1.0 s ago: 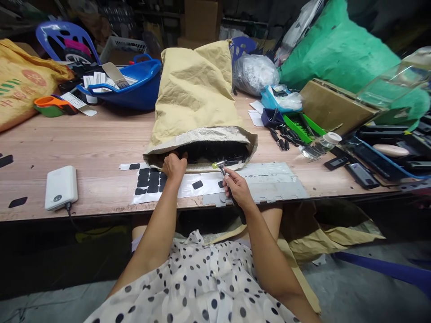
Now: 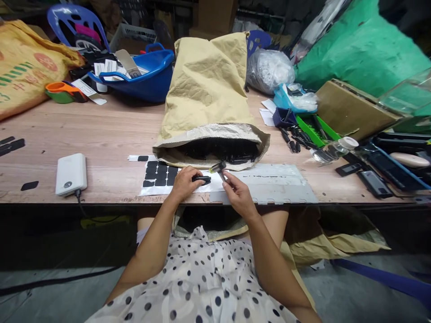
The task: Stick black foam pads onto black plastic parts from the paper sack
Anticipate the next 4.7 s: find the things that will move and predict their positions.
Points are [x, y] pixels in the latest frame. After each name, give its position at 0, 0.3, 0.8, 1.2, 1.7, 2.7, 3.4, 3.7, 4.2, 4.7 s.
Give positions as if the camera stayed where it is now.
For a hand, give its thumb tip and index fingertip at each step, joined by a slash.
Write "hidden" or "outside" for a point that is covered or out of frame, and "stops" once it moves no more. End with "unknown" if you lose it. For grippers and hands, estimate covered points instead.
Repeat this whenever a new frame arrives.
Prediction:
small mallet with yellow and black tips: [227, 185] [221, 185] [221, 185] [228, 182] [233, 186] [233, 186] [232, 186] [232, 186] [234, 186] [217, 186]

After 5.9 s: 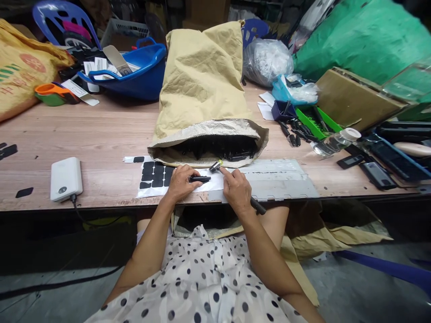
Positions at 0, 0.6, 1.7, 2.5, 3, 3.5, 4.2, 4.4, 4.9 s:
small mallet with yellow and black tips: [234, 185] [233, 185] [231, 184] [232, 184] [218, 188] [213, 186] [231, 178] [236, 183] [237, 184]
black plastic part: [199, 179] [211, 222] hidden hidden hidden hidden hidden hidden hidden
left hand: [199, 182]/[199, 178] [209, 221]/[207, 225] [199, 156]/[195, 154] [199, 182]/[198, 177] [201, 179]/[200, 176] [197, 179]/[199, 176] [199, 179]/[200, 173] [198, 178]/[199, 175] [197, 178]/[198, 182]
right hand: [227, 178]/[219, 168] [225, 179]/[219, 168] [225, 179]/[218, 168] [226, 178]/[219, 167] [215, 187]/[206, 174] [211, 187]/[201, 175] [228, 175]/[221, 164] [232, 175]/[224, 166] [229, 178]/[222, 168]

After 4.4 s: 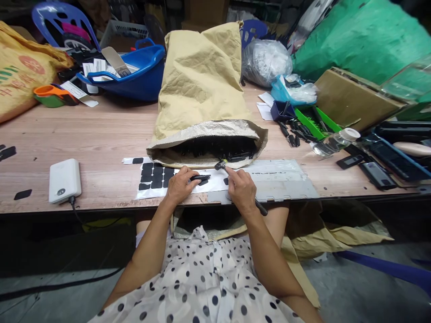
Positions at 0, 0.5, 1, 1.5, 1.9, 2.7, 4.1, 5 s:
small mallet with yellow and black tips: [236, 184] [237, 185] [237, 184] [236, 185] [236, 185] [237, 185] [228, 182] [234, 185]
black plastic part: hidden hidden hidden hidden hidden [198, 176] [199, 178] [218, 222]
left hand: [198, 179]/[199, 176] [197, 178]/[197, 183] [209, 218]/[209, 218] [195, 160]/[196, 159] [185, 156]/[183, 155] [199, 179]/[200, 174] [200, 180]/[201, 175] [217, 218]/[214, 223]
right hand: [232, 176]/[224, 167] [229, 178]/[222, 168] [228, 179]/[222, 168] [228, 179]/[222, 168] [227, 179]/[221, 168] [230, 176]/[224, 167] [224, 178]/[217, 167] [224, 178]/[219, 168]

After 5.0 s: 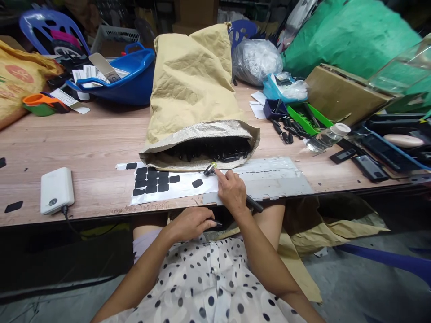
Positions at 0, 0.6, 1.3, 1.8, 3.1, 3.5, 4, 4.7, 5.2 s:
small mallet with yellow and black tips: [230, 185] [229, 184] [228, 184] [229, 184] [220, 184] [227, 186] stops
black plastic part: hidden hidden [183, 161] [192, 181] [193, 181] [192, 181] [211, 223] hidden hidden
left hand: [213, 220]/[211, 225] [214, 218]/[213, 220] [185, 164]/[183, 163] [196, 184]/[195, 180] [196, 183]/[195, 179] [195, 183]/[196, 180] [213, 224]/[208, 227] [214, 213]/[211, 221] [191, 158]/[186, 160]

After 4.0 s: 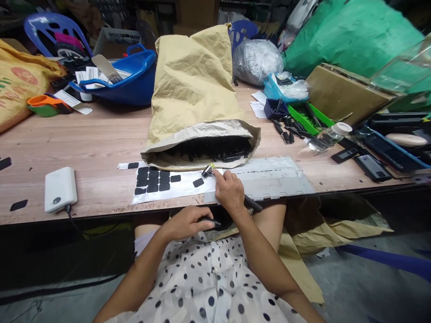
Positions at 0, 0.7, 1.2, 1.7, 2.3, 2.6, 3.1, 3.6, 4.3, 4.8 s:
small mallet with yellow and black tips: [228, 186] [227, 185] [227, 185] [228, 184] [218, 186] [210, 186] [213, 188] [230, 185] stops
black plastic part: hidden hidden hidden [194, 176] [194, 179] [190, 179] [192, 179] [194, 179] [210, 199] hidden
left hand: [214, 223]/[209, 226] [215, 212]/[212, 221] [192, 157]/[187, 160] [191, 181]/[192, 177] [193, 181]/[194, 178] [193, 180]/[194, 179] [192, 181]/[195, 178] [193, 181]/[195, 177] [204, 199]/[207, 200] [197, 221]/[200, 222]
right hand: [218, 181]/[213, 170] [217, 180]/[213, 170] [217, 181]/[212, 170] [221, 179]/[212, 165] [214, 183]/[205, 170] [207, 186]/[197, 173] [210, 186]/[201, 174] [222, 177]/[214, 168] stops

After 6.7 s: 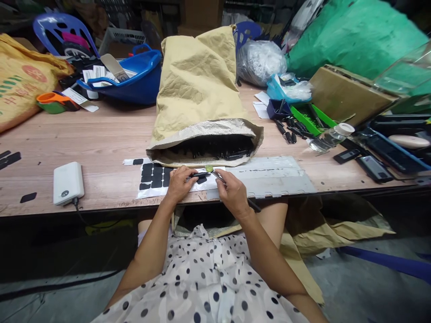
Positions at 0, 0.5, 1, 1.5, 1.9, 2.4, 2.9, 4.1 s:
small mallet with yellow and black tips: [226, 184] [215, 185] [223, 186] [237, 183] [237, 183] [236, 183] [236, 182] [225, 184]
black plastic part: [199, 175] [195, 177] [197, 176] [200, 176] [216, 210] hidden hidden hidden
left hand: [195, 177]/[198, 173] [195, 177]/[197, 176] [194, 178]/[198, 174] [195, 178]/[198, 175] [208, 209]/[213, 208] [211, 223]/[212, 223] [195, 151]/[191, 155] [196, 179]/[198, 175]
right hand: [219, 179]/[213, 170] [209, 182]/[199, 171] [216, 180]/[206, 170] [228, 175]/[219, 167] [226, 176]/[219, 167] [226, 177]/[218, 167] [226, 176]/[218, 166] [219, 179]/[209, 168]

